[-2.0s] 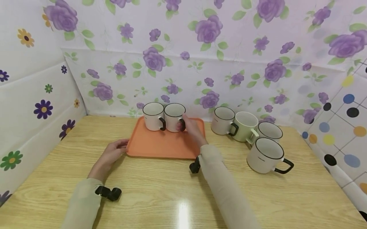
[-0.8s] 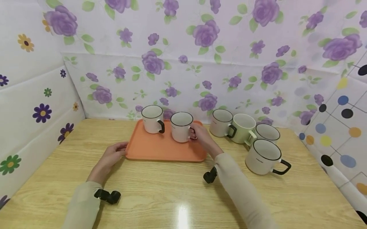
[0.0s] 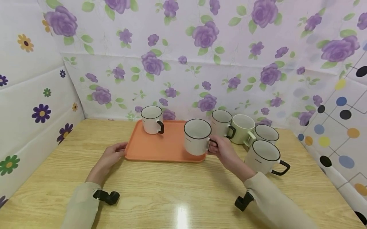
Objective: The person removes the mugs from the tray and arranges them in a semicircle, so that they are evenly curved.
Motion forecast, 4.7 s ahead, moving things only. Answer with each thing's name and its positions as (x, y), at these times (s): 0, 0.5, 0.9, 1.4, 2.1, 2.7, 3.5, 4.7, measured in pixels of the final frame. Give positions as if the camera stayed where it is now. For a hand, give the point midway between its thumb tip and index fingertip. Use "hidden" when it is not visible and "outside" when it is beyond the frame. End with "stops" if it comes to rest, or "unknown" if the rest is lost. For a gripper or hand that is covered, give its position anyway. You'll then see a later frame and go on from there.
white mug with black rim and handle: (197, 137) (219, 147) (231, 160) (241, 169) (252, 175) stops
right hand: (211, 140) (234, 153) (248, 166) (258, 174) (270, 180) (271, 180) (270, 171) (229, 97)

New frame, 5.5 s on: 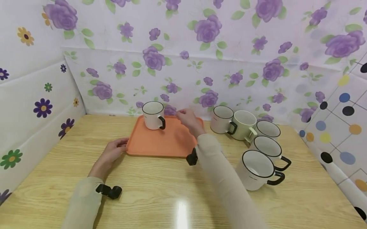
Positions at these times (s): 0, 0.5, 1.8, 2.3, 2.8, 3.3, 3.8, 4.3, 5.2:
white mug with black rim and handle: (154, 115) (154, 115) (161, 123) (167, 125) (178, 131) (194, 146) (212, 162) (221, 173) (226, 175)
right hand: (175, 113) (158, 119) (167, 126) (176, 129) (190, 138) (208, 152) (225, 169) (234, 181) (240, 183)

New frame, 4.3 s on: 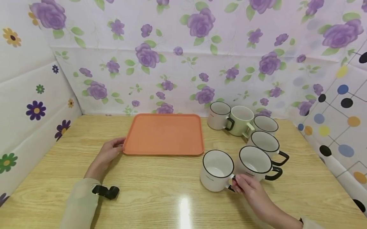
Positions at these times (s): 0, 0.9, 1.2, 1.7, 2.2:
white mug with black rim and handle: (217, 170) (223, 172) (224, 172) stops
right hand: (230, 178) (237, 179) (238, 180) (238, 179) (258, 163)

